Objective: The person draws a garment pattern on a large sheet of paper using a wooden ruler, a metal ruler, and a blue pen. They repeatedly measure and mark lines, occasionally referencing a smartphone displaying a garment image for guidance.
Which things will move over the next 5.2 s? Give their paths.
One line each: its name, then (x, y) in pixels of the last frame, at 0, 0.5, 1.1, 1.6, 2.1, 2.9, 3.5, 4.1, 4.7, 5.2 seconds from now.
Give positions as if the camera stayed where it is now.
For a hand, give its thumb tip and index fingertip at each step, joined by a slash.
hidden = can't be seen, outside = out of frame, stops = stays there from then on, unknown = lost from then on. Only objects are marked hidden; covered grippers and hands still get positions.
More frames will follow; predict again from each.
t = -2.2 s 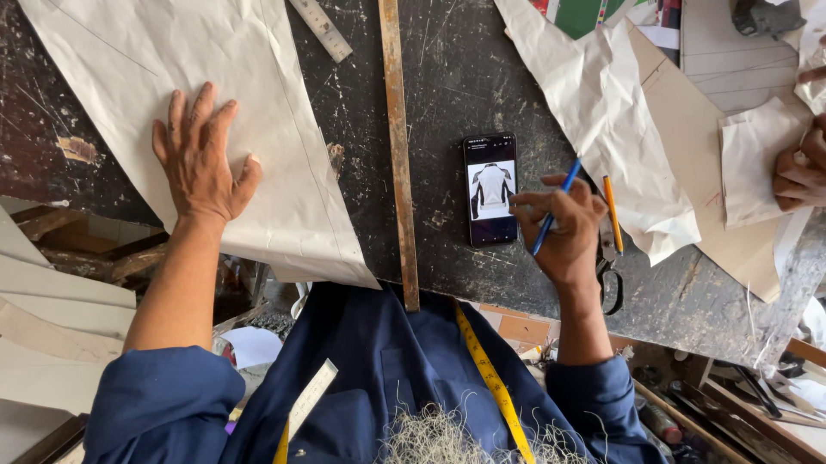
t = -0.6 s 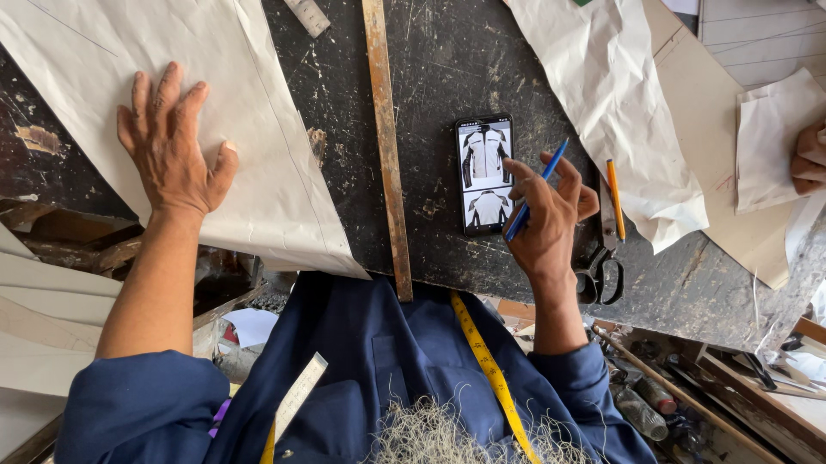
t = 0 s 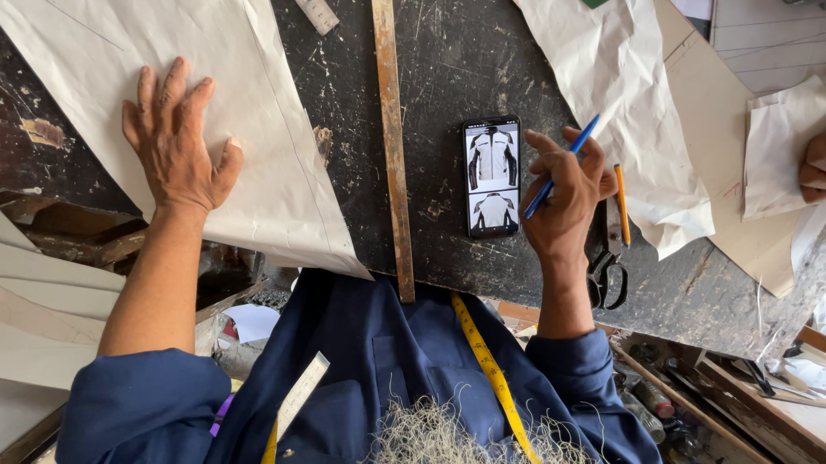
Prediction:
blue pen: (561, 166) (563, 156) (551, 170) (553, 186) (413, 199) (458, 264) (447, 245) (311, 46) (308, 5) (187, 42)
long curved wooden ruler: (391, 110) (391, 110) (391, 110) (391, 110) (391, 110) (381, 61) (403, 72) outside stops
metal ruler: (318, 13) (318, 13) (318, 13) (318, 13) (318, 13) (318, 13) (318, 13) (318, 13) outside outside
large paper sleeve pattern: (181, 101) (181, 101) (181, 101) (181, 101) (181, 101) (181, 101) (181, 101) (165, 64) (196, 56) (218, 64)
left hand: (233, 139)/(210, 86) (232, 139)/(211, 86) (232, 139)/(211, 85) (228, 129)/(205, 77) (234, 131)/(204, 69) (260, 109)/(233, 74) outside (170, 8)/outside outside outside
right hand: (544, 165)/(532, 157) (518, 157)/(531, 160) (490, 190)/(519, 161) (500, 186)/(526, 149) (375, 228)/(391, 196) (425, 259)/(446, 235) (421, 252)/(427, 220) (294, 80)/(278, 32) (276, 4)/outside (151, 48)/(164, 29)

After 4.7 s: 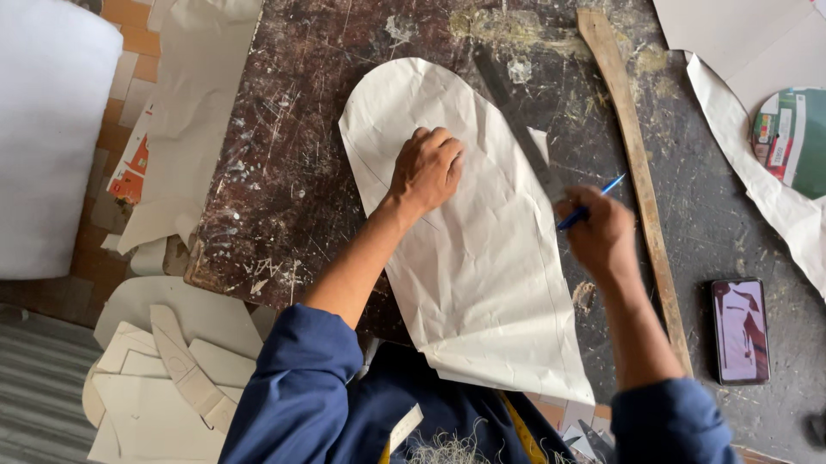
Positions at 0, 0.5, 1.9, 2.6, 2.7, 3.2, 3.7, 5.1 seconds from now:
blue pen: (591, 202) (503, 227) (507, 116) (650, 326) (699, 368) (673, 359) hidden (689, 374)
long curved wooden ruler: (644, 193) (644, 193) (644, 193) (649, 204) (652, 205) (657, 197) (676, 225) (709, 230)
metal ruler: (519, 129) (460, 144) (466, 154) (468, 156) (469, 155) (554, 139) (618, 103) (618, 103)
left hand: (460, 159)/(459, 148) (480, 162)/(463, 107) (475, 167)/(462, 115) (484, 180)/(462, 123) (491, 220)/(479, 179) (571, 209)/(598, 155) (585, 225)/(611, 166) (434, 303)/(400, 275)
right hand: (563, 201)/(561, 195) (474, 230)/(482, 217) (493, 111)/(495, 102) (638, 322)/(656, 315) (676, 369)/(714, 361) (663, 367)/(678, 372) (641, 405)/(655, 403) (663, 367)/(680, 363)

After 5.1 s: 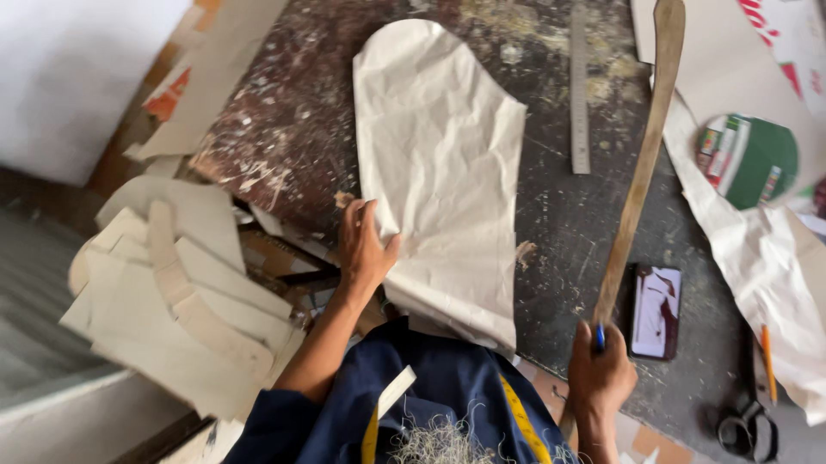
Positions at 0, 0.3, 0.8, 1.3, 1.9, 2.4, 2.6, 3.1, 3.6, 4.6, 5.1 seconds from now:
blue pen: (600, 338) (611, 199) (558, 167) (563, 211) (549, 180) (549, 185) (550, 185) (546, 174) (476, 173) (593, 271) (597, 320)
long curved wooden ruler: (634, 206) (633, 182) (627, 157) (627, 157) (627, 157) (627, 157) (627, 157) (627, 157) (627, 157) (626, 207) (627, 224)
metal ruler: (580, 85) (580, 85) (546, 87) (467, 186) (448, 175) (450, 179) (451, 180) (449, 182) (452, 183) (468, 185) (504, 173)
left hand: (397, 236)/(372, 201) (400, 238)/(381, 212) (427, 224)/(419, 208) (384, 194)/(389, 199) (371, 183)/(361, 176) (372, 185)/(366, 171) (373, 184)/(374, 175) (402, 206)/(438, 177) (410, 211)/(442, 183) (417, 191)/(413, 181) (465, 202)/(451, 192)
right hand: (579, 328)/(596, 330) (593, 201)/(612, 203) (524, 166)/(528, 174) (541, 189)/(545, 191) (537, 181)/(550, 171) (537, 190)/(548, 179) (538, 190)/(550, 181) (542, 153)/(521, 176) (454, 169)/(457, 170) (585, 262)/(580, 265) (585, 330)/(595, 322)

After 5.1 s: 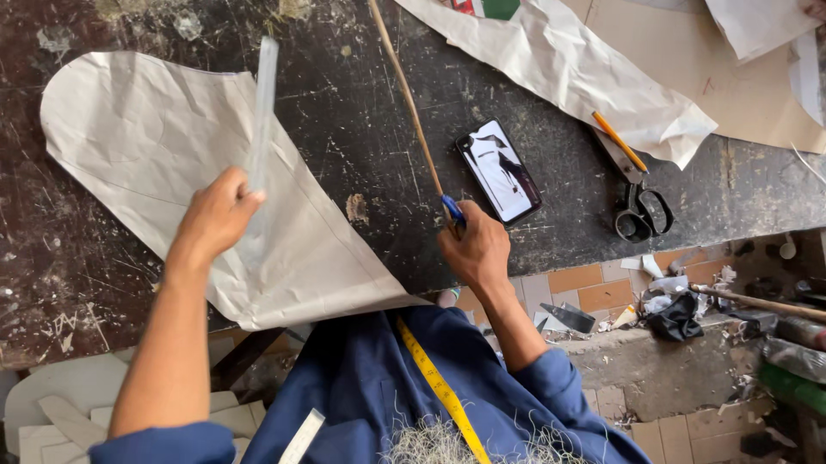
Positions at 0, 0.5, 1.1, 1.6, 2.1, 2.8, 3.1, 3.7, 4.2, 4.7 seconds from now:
blue pen: (453, 210) (475, 289) (527, 209) (509, 227) (504, 234) (492, 297) (511, 278) (521, 270) (492, 266) (410, 217)
long curved wooden ruler: (412, 106) (317, 157) (321, 205) (321, 205) (321, 205) (328, 207) (325, 161) (340, 163) (315, 170) (264, 77)
metal ruler: (261, 148) (365, 86) stops
large paper sleeve pattern: (219, 193) (219, 193) (219, 193) (219, 193) (219, 193) (230, 217) (236, 224) (219, 199) (242, 196) (239, 188)
left hand: (262, 198)/(245, 198) (318, 229)/(280, 198) (303, 248)/(276, 221) (305, 248)/(278, 223) (304, 247)/(277, 223) (230, 292)/(184, 303) (228, 312)/(234, 312) (220, 262)/(227, 266) (271, 258)/(280, 256) (141, 237)/(147, 238)
right hand: (448, 227)/(453, 213) (472, 289)/(464, 253) (530, 214)/(514, 191) (534, 227)/(505, 203) (534, 231)/(500, 206) (479, 305)/(481, 285) (496, 280)/(495, 259) (500, 264)/(499, 238) (474, 268)/(473, 237) (386, 220)/(397, 197)

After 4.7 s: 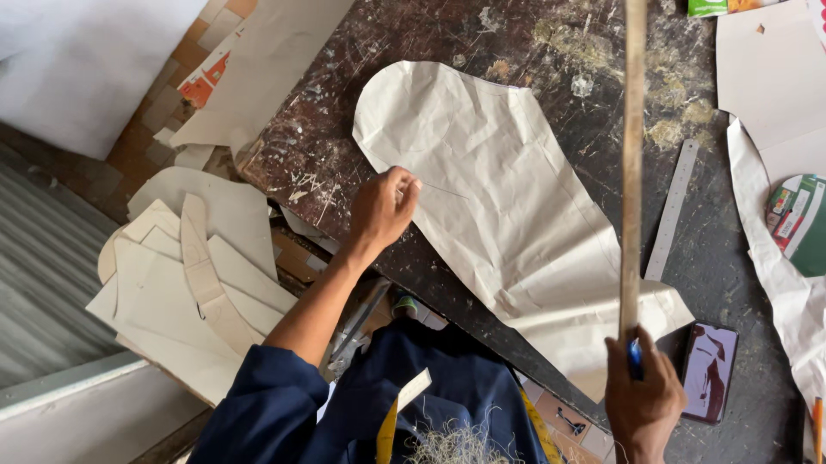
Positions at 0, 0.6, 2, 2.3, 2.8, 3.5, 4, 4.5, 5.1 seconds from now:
blue pen: (635, 357) (568, 444) (612, 416) (617, 418) (533, 440) (511, 426) (554, 446) (593, 373) (678, 223)
long curved wooden ruler: (631, 180) (536, 227) (522, 213) (553, 200) (482, 241) (476, 237) (508, 247) (449, 252) (480, 266)
large paper sleeve pattern: (506, 213) (507, 221) (517, 182) (513, 188) (506, 229) (493, 227) stops
left hand: (416, 185)/(410, 185) (446, 165)/(442, 129) (470, 267)/(497, 249) (480, 246)/(484, 247) (443, 266)/(443, 268) (441, 157)/(436, 123) (432, 156)/(431, 124) (402, 228)/(402, 188) (433, 241)/(437, 233)
right hand: (612, 341)/(632, 332) (540, 413)/(551, 408) (581, 381)/(593, 382) (581, 380)/(597, 381) (514, 415)/(525, 398) (501, 409)/(515, 401) (530, 425)/(547, 417) (611, 364)/(602, 350) (634, 240)/(667, 236)

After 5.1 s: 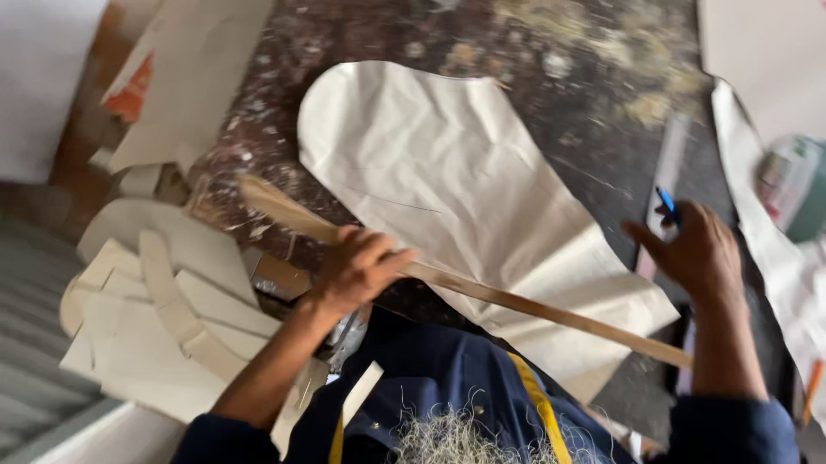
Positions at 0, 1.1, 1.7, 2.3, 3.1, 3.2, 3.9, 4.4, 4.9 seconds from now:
blue pen: (667, 205) (546, 249) (546, 251) (681, 206) (698, 160) (712, 142) (534, 200) (401, 155) (503, 147)
long curved wooden ruler: (465, 286) (512, 236) (518, 240) (527, 244) (543, 272) (542, 271) (533, 265) stops
metal ruler: (663, 191) (663, 191) (663, 191) (669, 198) (677, 168) (679, 136) (476, 195) (467, 203) (474, 197)
left hand: (411, 260)/(414, 251) (389, 230)/(383, 203) (391, 235)/(383, 205) (415, 241)/(419, 215) (429, 296)/(434, 273) (428, 302)/(430, 276) (434, 251)/(424, 224) (440, 249)/(437, 222) (438, 247)/(447, 220)
right hand: (622, 227)/(656, 218) (547, 248)/(542, 229) (552, 250)/(546, 231) (648, 226)/(673, 234) (687, 186)/(687, 186) (685, 162)/(682, 160) (552, 179)/(518, 193) (444, 162)/(407, 159) (491, 148)/(494, 156)

